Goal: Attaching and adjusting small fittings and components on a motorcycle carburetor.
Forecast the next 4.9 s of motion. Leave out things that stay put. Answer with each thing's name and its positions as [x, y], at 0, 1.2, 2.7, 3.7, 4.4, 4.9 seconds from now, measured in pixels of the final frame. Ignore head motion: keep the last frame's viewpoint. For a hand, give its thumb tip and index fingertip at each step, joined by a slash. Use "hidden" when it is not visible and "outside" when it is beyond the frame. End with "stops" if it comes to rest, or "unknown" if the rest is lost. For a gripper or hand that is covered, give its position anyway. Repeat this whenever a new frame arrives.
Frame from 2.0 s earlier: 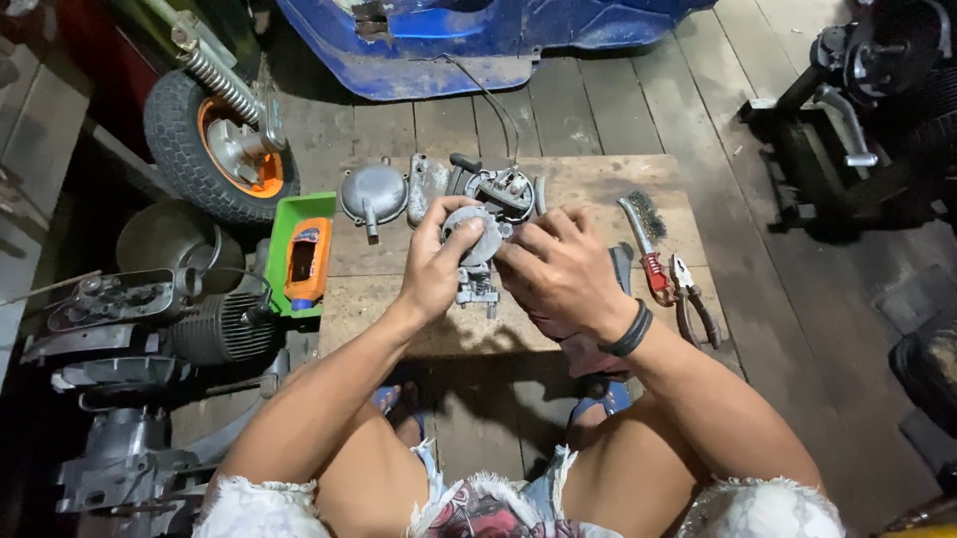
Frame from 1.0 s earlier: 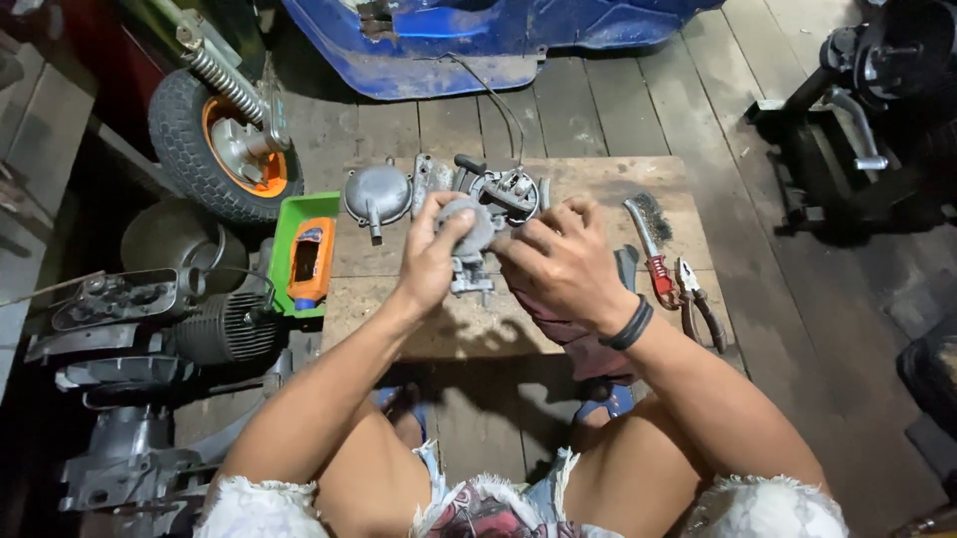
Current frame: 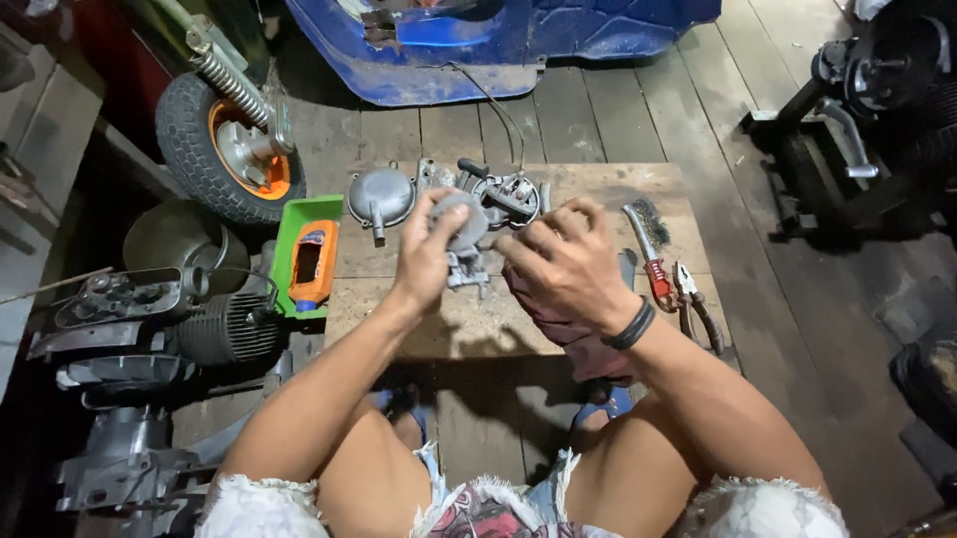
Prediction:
gray metal carburetor body: [462, 236] [452, 231] [440, 230] [449, 233] [438, 223] [440, 234]
small thin metal pin: hidden [493, 243] [476, 231] hidden hidden [485, 240]
left hand: [467, 207]/[466, 192] [447, 197]/[445, 186] [439, 197]/[438, 183] [454, 203]/[446, 186] [429, 189]/[431, 178] [437, 196]/[447, 177]
right hand: [518, 240]/[507, 241] [519, 240]/[508, 242] [494, 228]/[490, 234] [499, 230]/[486, 230] [518, 232]/[511, 222] [512, 245]/[503, 237]

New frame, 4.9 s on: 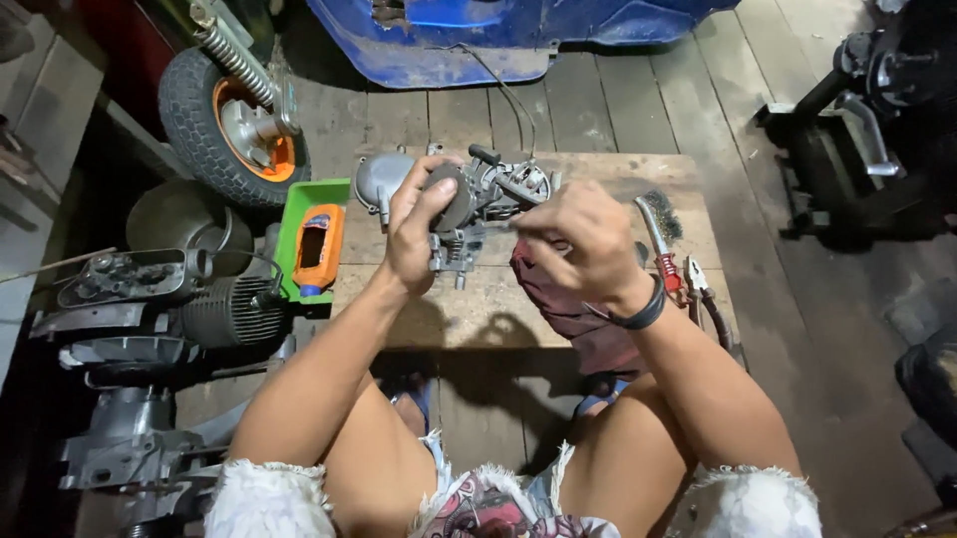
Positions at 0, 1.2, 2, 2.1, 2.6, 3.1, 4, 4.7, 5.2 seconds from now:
gray metal carburetor body: [452, 217] [463, 235] [473, 242] [473, 239] [473, 231] [480, 232] [485, 236] [479, 230] [479, 228]
left hand: [449, 177]/[460, 158] [470, 202]/[484, 177] [477, 208]/[491, 188] [480, 204]/[493, 182] [473, 193]/[481, 172] [482, 195]/[489, 175] [492, 198]/[496, 174] [483, 192]/[485, 173] [486, 193]/[488, 173]
right hand: [526, 230]/[517, 222] [513, 250]/[520, 238] [509, 262]/[523, 254] [507, 257]/[517, 247] [505, 243]/[525, 236] [507, 261]/[522, 252] [516, 241]/[525, 235] [507, 250]/[509, 244] [507, 237]/[519, 233]

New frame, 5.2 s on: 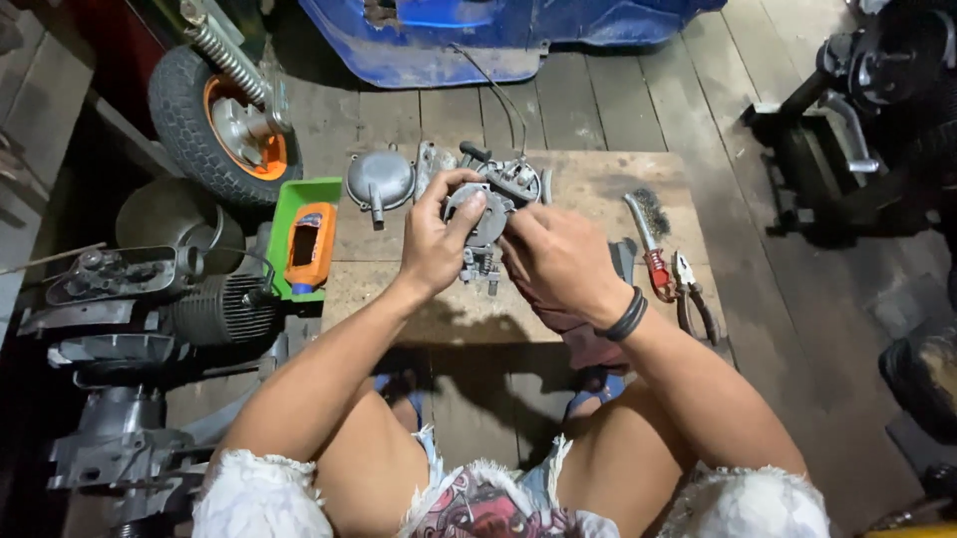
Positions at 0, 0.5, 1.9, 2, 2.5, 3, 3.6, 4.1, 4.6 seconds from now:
gray metal carburetor body: [477, 229] [471, 226] [484, 240] [483, 239] [480, 237] [472, 229] [470, 231] [443, 222] [443, 210]
left hand: [484, 195]/[485, 175] [469, 191]/[475, 175] [493, 208]/[493, 185] [493, 206]/[492, 183] [489, 206]/[489, 185] [473, 190]/[475, 173] [477, 195]/[477, 175] [411, 177]/[445, 160] [420, 166]/[444, 156]
right hand: [504, 238]/[516, 234] [499, 253]/[502, 250] [503, 255]/[516, 265] [506, 244]/[519, 254] [499, 259]/[509, 266] [502, 239]/[505, 242] [485, 253]/[499, 256] [561, 196]/[554, 186] [571, 185]/[571, 171]

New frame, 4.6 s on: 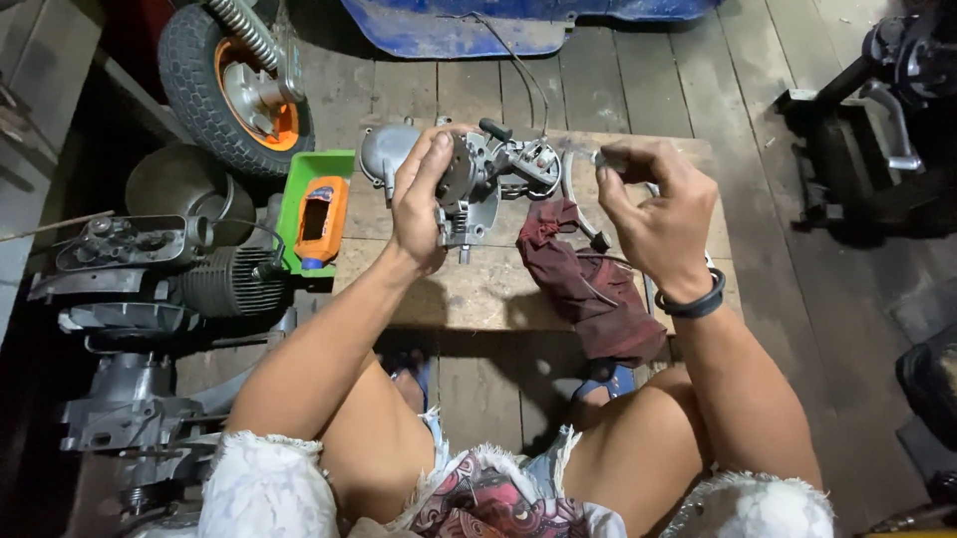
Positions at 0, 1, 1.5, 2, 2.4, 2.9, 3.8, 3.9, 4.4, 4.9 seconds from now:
gray metal carburetor body: [465, 187] [477, 216] [474, 213] [483, 210] [487, 220] [493, 231] [490, 222] [492, 222] [488, 220] [495, 223]
small thin metal pin: [591, 155] [489, 250] [493, 248] [508, 237] [515, 247] [514, 253] hidden hidden hidden hidden
left hand: [443, 139]/[469, 129] [473, 163]/[500, 153] [470, 159]/[499, 150] [481, 163]/[511, 151] [491, 170]/[524, 159] [489, 187]/[518, 173] [483, 180]/[512, 167] [488, 180]/[514, 167] [482, 178]/[511, 163] [492, 182]/[520, 173]
right hand: [604, 164]/[605, 149] [517, 250]/[503, 251] [525, 247]/[506, 247] [536, 233]/[525, 234] [543, 247]/[534, 247] [547, 263]/[527, 239] [550, 263]/[533, 240] [537, 259]/[520, 239] [554, 265]/[538, 245] [548, 263]/[527, 237]

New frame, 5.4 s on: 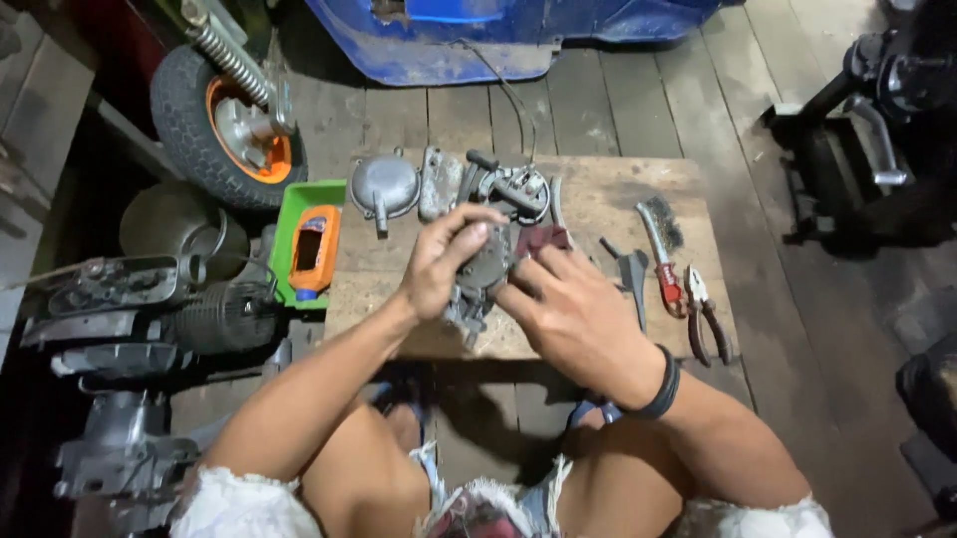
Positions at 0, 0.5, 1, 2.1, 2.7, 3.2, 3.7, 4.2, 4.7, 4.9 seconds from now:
gray metal carburetor body: [481, 273] [483, 291] [472, 332] [451, 300] [465, 305] [471, 301] [474, 297] [473, 297] [444, 271] [437, 262]
small thin metal pin: hidden hidden hidden [485, 328] [485, 331] hidden hidden hidden [480, 299] [561, 276]
left hand: [488, 230]/[511, 219] [482, 256]/[500, 253] [463, 294]/[482, 292] [439, 263]/[463, 239] [457, 266]/[479, 245] [464, 262]/[485, 238] [464, 258]/[488, 238] [461, 258]/[481, 236] [428, 232]/[447, 217] [417, 231]/[433, 215]
right hand: [510, 292]/[506, 293] [495, 332]/[489, 317] [491, 371]/[485, 356] [516, 330]/[506, 324] [502, 326]/[499, 322] [511, 316]/[510, 312] [505, 311]/[505, 308] [504, 314]/[502, 310] [502, 300]/[499, 295] [580, 265]/[575, 253]

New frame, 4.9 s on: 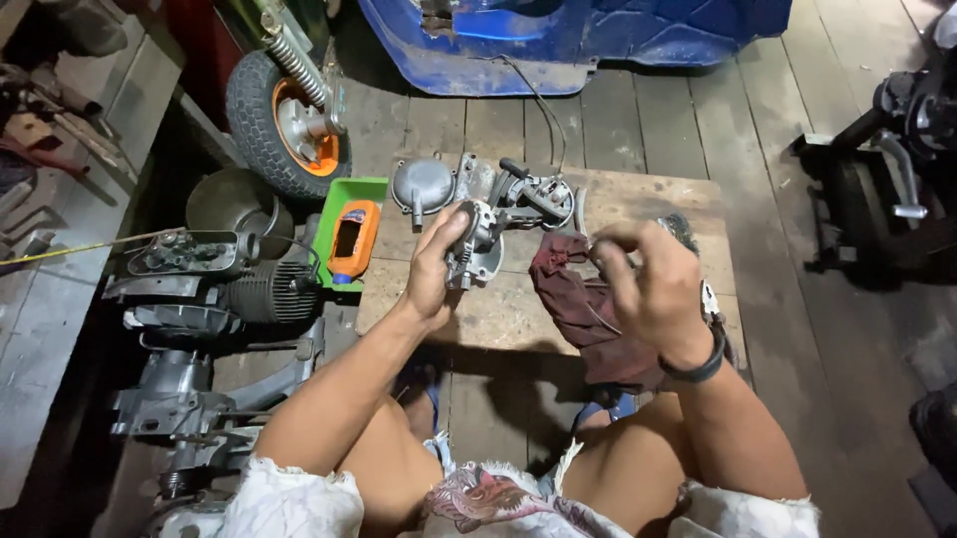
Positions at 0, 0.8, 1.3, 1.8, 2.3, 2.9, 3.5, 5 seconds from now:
gray metal carburetor body: [476, 241] [469, 232] [482, 242] [511, 243] [513, 243] [513, 240] [517, 243] [507, 255]
small thin metal pin: [585, 256] [526, 261] [535, 206] hidden hidden hidden hidden hidden
left hand: [460, 212]/[475, 200] [469, 215]/[459, 187] [472, 227]/[471, 184] [523, 244]/[496, 190] [519, 251]/[497, 190] [511, 239]/[497, 207] [509, 250]/[499, 214] [466, 221]/[509, 235]
right hand: [602, 247]/[598, 236] [546, 250]/[536, 245] [564, 216]/[550, 203] [547, 233]/[540, 216] [549, 228]/[540, 215] [541, 227]/[540, 206] [540, 234]/[546, 210] [572, 246]/[569, 235]

